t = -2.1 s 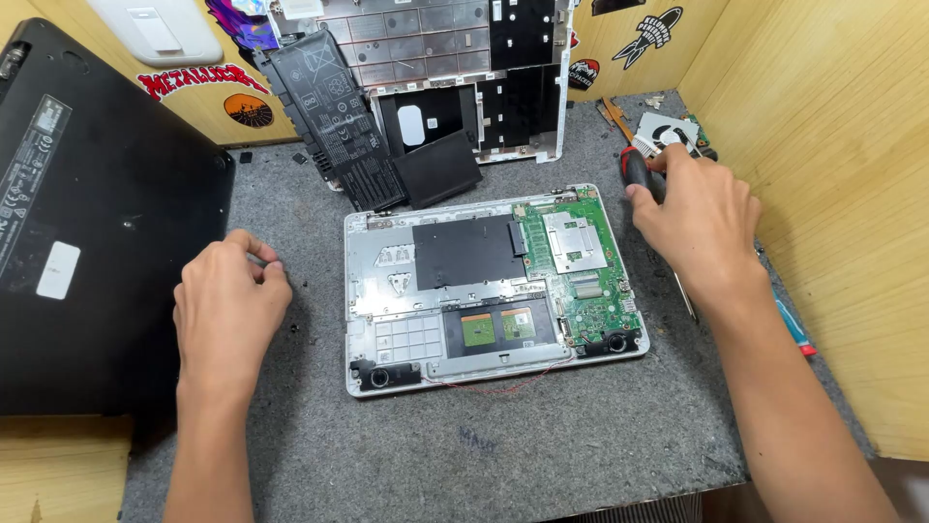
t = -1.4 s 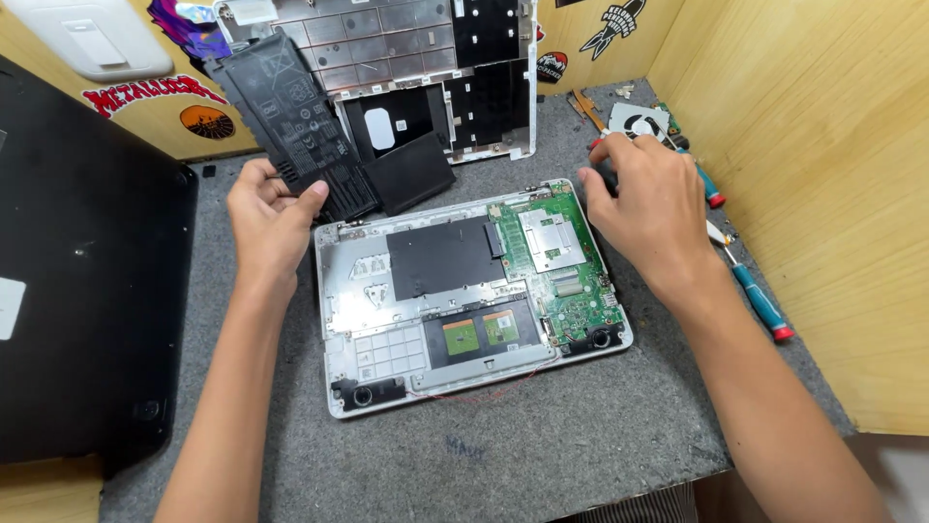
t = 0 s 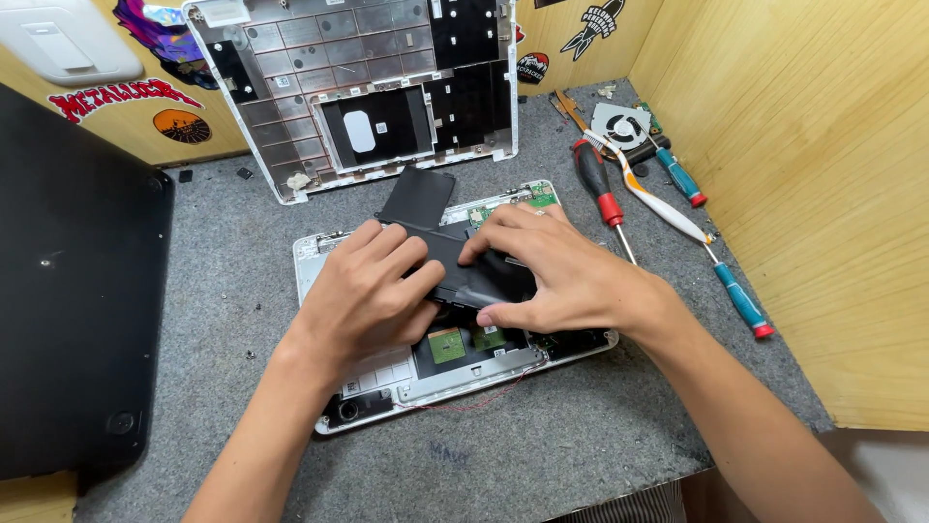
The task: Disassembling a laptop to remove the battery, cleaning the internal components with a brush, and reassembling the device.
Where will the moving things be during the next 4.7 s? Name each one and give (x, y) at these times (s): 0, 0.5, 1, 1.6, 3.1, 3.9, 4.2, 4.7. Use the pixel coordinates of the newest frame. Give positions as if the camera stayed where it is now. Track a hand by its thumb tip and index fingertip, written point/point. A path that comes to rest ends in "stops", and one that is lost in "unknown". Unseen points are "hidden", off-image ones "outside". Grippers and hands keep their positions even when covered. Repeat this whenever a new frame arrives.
black L-shaped laptop battery: (453, 264) (400, 291) (389, 331) (395, 342) stops
left hand: (425, 275)/(413, 285) (397, 309)/(399, 198) (372, 240)/(356, 237) (361, 224)/(344, 248) (340, 250)/(341, 250) stops
right hand: (477, 326)/(467, 261) (462, 375)/(438, 295) (454, 422)/(423, 348) (455, 402)/(447, 353) (453, 385)/(464, 353) (450, 383)/(430, 331) (439, 391)/(422, 329) (440, 397)/(416, 343)

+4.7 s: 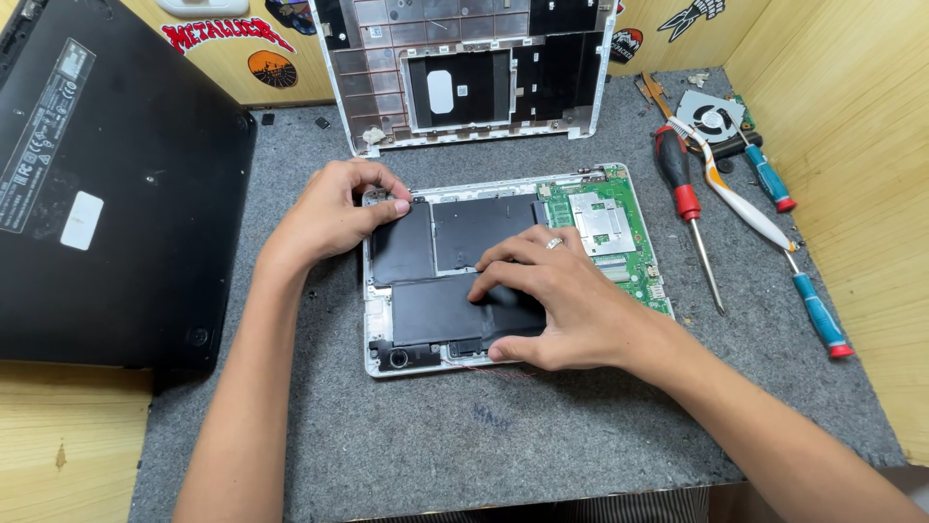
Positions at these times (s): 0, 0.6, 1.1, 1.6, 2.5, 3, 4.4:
left hand: (406, 207)/(406, 206) (465, 222)/(459, 208) (565, 317)/(561, 316) (575, 311)/(560, 314) (578, 316)/(559, 313) (581, 317)/(562, 312) (262, 178)/(283, 176)
right hand: (492, 359)/(474, 304) (593, 274)/(567, 240) (597, 299)/(588, 262) (598, 307)/(581, 259) (608, 310)/(580, 256) (612, 304)/(575, 258) (679, 201)/(696, 173)

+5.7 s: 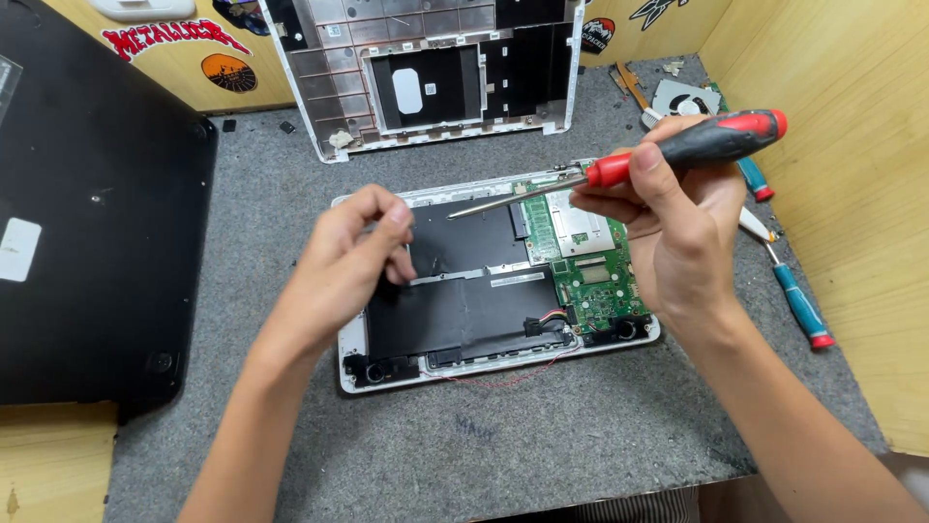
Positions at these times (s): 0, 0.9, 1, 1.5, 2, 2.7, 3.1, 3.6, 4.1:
red and black screwdriver: (624, 166) (615, 205) (613, 211) (608, 215) (545, 276) (524, 282) (497, 289) (418, 295) (430, 296)
tiny screw: hidden (447, 237) (446, 236) (435, 251) (436, 359) (418, 365) (411, 369) hidden hidden
left hand: (408, 210)/(408, 234) (441, 220)/(436, 255) (441, 218)/(436, 253) (416, 209)/(439, 229) (442, 291)/(442, 249) (437, 300)/(439, 252) (437, 337)/(447, 322) (436, 362)/(435, 356) (438, 362)/(443, 349)
right hand: (639, 150)/(647, 149) (614, 196)/(655, 177) (607, 204)/(648, 183) (612, 213)/(643, 186) (526, 273)/(557, 243) (510, 278)/(540, 249) (460, 311)/(484, 293) (430, 328)/(412, 279) (423, 348)/(396, 281)

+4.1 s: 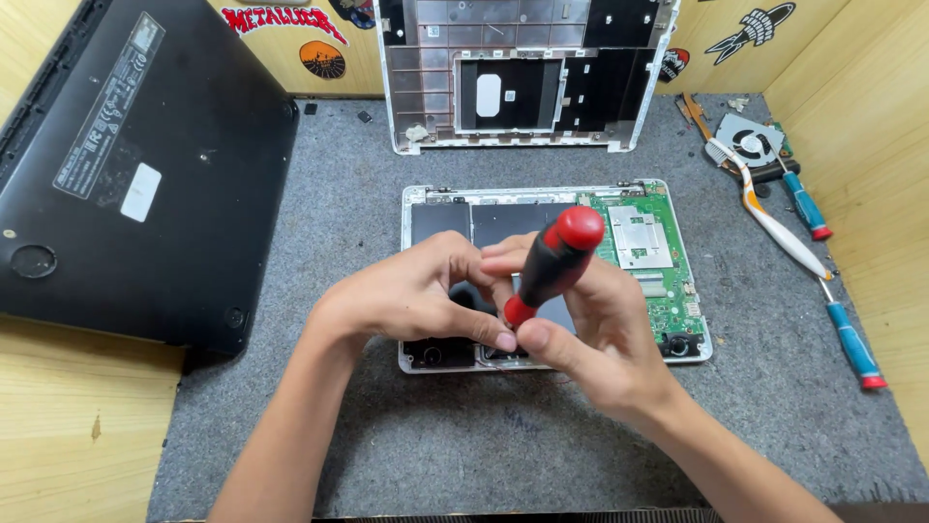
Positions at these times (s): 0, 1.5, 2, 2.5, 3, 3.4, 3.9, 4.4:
red and black screwdriver: (537, 283) (651, 239) (685, 226) (724, 212) (721, 204) (615, 260) (656, 240) (740, 210)
opened white laptop: (552, 273) (552, 273) (552, 273) (552, 273) (552, 273) (549, 266) (539, 233) (536, 235)
tiny screw: (349, 285) (349, 285) (348, 287) (360, 288) hidden hidden hidden (527, 241)
left hand: (516, 352)/(517, 341) (362, 223)/(383, 210) (338, 293)/(355, 285) (355, 297)/(359, 292) (385, 241)/(380, 240) (520, 314)/(513, 316) (519, 210)/(524, 217) (526, 215)/(529, 250)
right hand: (525, 331)/(494, 268) (606, 238)/(603, 229) (660, 209)/(651, 216) (695, 196)/(682, 208) (707, 202)/(698, 170) (583, 256)/(579, 240) (614, 235)/(616, 201) (715, 201)/(730, 189)

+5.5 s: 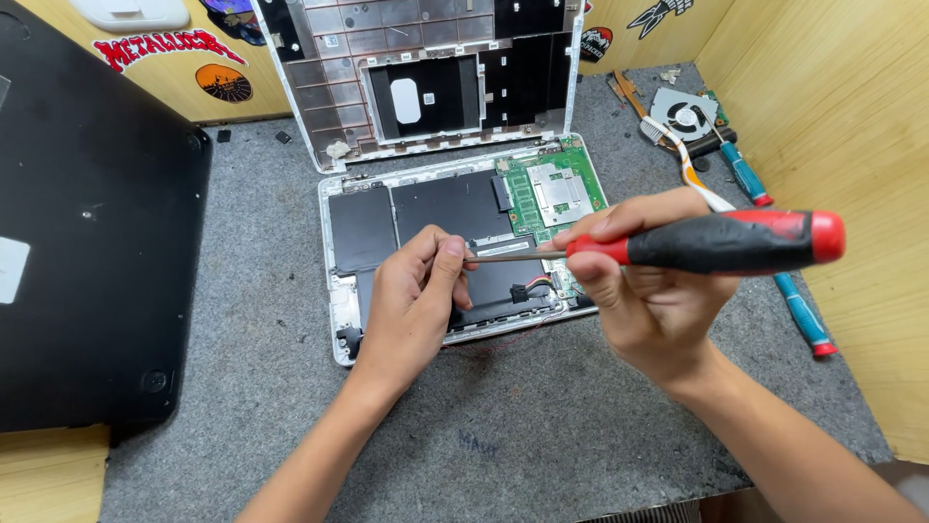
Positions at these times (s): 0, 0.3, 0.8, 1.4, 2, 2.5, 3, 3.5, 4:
red and black screwdriver: (639, 248) (696, 179) (665, 201) (658, 207) (627, 239) (607, 216) (619, 236) (612, 232) (619, 230)
tiny screw: (466, 260) (558, 301) (564, 299) (563, 297) hidden hidden hidden hidden hidden
left hand: (460, 241)/(473, 273) (506, 280)/(503, 269) (539, 329)/(537, 273) (539, 329)/(536, 272) (590, 321)/(562, 288) (572, 293)/(577, 278) (599, 307)/(575, 281) (578, 292)/(568, 285) (598, 303)/(574, 278)
right hand: (578, 257)/(606, 233) (653, 172)/(662, 184) (620, 195)/(637, 204) (612, 206)/(633, 213) (551, 257)/(609, 259) (576, 249)/(582, 227) (568, 272)/(587, 241) (569, 274)/(586, 222) (570, 270)/(599, 232)

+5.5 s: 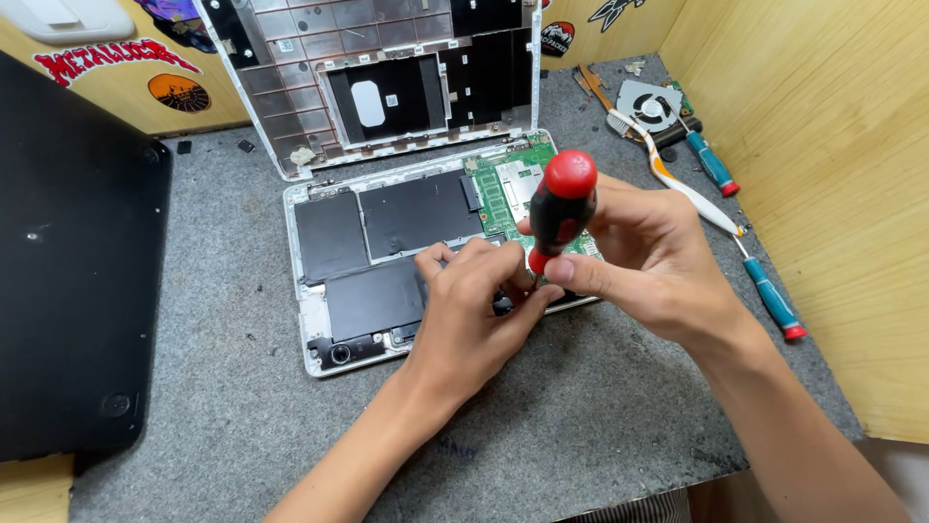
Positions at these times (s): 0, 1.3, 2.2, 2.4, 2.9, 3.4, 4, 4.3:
red and black screwdriver: (550, 240) (637, 158) (640, 154) (642, 153) (627, 159) (634, 162) (645, 169) (615, 186)
left hand: (552, 288)/(509, 304) (518, 306)/(529, 280) (491, 289)/(514, 299) (369, 248)/(410, 242) (220, 285)/(239, 296) (259, 266)/(245, 284) (420, 253)/(413, 288) (436, 274)/(428, 279)
right hand: (545, 271)/(541, 242) (613, 184)/(618, 144) (614, 171)/(626, 142) (618, 168)/(630, 140) (599, 180)/(615, 150) (604, 176)/(633, 148) (646, 167)/(636, 151) (625, 184)/(617, 169)

